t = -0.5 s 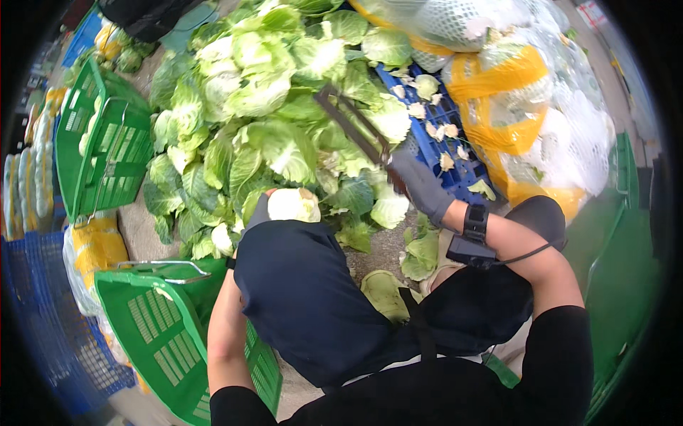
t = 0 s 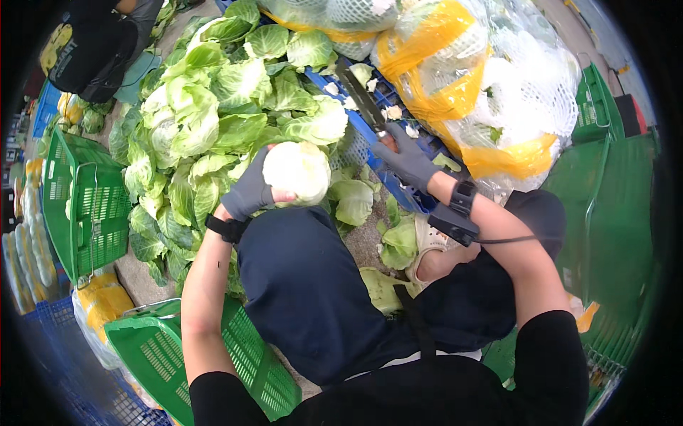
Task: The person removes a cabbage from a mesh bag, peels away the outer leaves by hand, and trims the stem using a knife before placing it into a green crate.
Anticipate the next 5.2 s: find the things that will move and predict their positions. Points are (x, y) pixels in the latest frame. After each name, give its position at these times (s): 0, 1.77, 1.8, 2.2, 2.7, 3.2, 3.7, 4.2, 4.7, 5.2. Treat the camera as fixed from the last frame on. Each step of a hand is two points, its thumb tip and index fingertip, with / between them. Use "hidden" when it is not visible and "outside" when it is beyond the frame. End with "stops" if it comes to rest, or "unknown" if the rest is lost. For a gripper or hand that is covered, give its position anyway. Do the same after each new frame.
pale peeled cabbage: (297, 174) (272, 194) (268, 194) (266, 201) (269, 200) (274, 198) (281, 202) (281, 201) (284, 196) (273, 200)
dark-bladed knife with brown handle: (365, 104) (335, 148) (330, 161) (287, 196) (286, 189) (282, 176) (292, 181) (293, 192) (288, 180) (284, 179)
left hand: (294, 197)/(288, 150) (290, 216)/(261, 180) (286, 215)/(255, 180) (282, 219)/(248, 185) (286, 217)/(251, 186) (288, 213)/(257, 186) (279, 203)/(263, 186) (302, 219)/(260, 189) (294, 209)/(267, 183) (284, 215)/(259, 181)
right hand: (373, 149)/(382, 140) (332, 195)/(342, 189) (330, 197)/(339, 190) (312, 222)/(320, 214) (308, 216)/(314, 210) (311, 216)/(313, 213) (313, 208)/(319, 203) (318, 214)/(321, 203) (312, 200)/(313, 193) (313, 205)/(317, 195)

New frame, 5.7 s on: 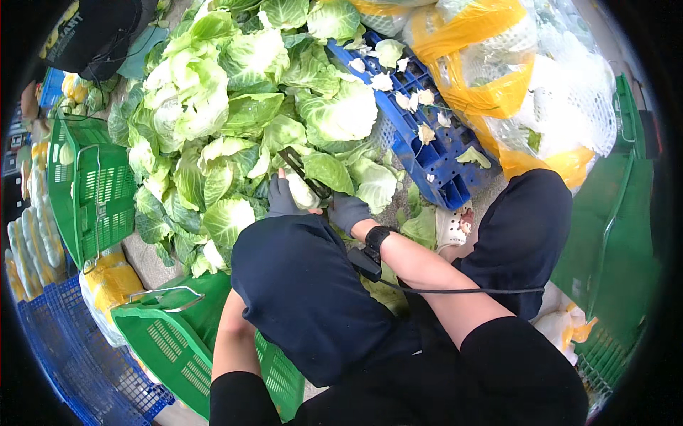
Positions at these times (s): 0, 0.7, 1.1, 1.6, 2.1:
pale peeled cabbage: (302, 191) (298, 193) (284, 193) (301, 193) (304, 196)
dark-bladed knife with brown handle: (306, 177) (309, 161) (308, 153) (308, 174) (316, 170)
left hand: (316, 210)/(278, 169) (312, 212)/(286, 178) (256, 184)/(269, 177) (308, 207)/(285, 178) (312, 213)/(297, 179)
right hand: (332, 204)/(334, 204) (336, 184)/(338, 176) (332, 186)/(335, 177) (336, 199)/(338, 186) (338, 189)/(342, 185)

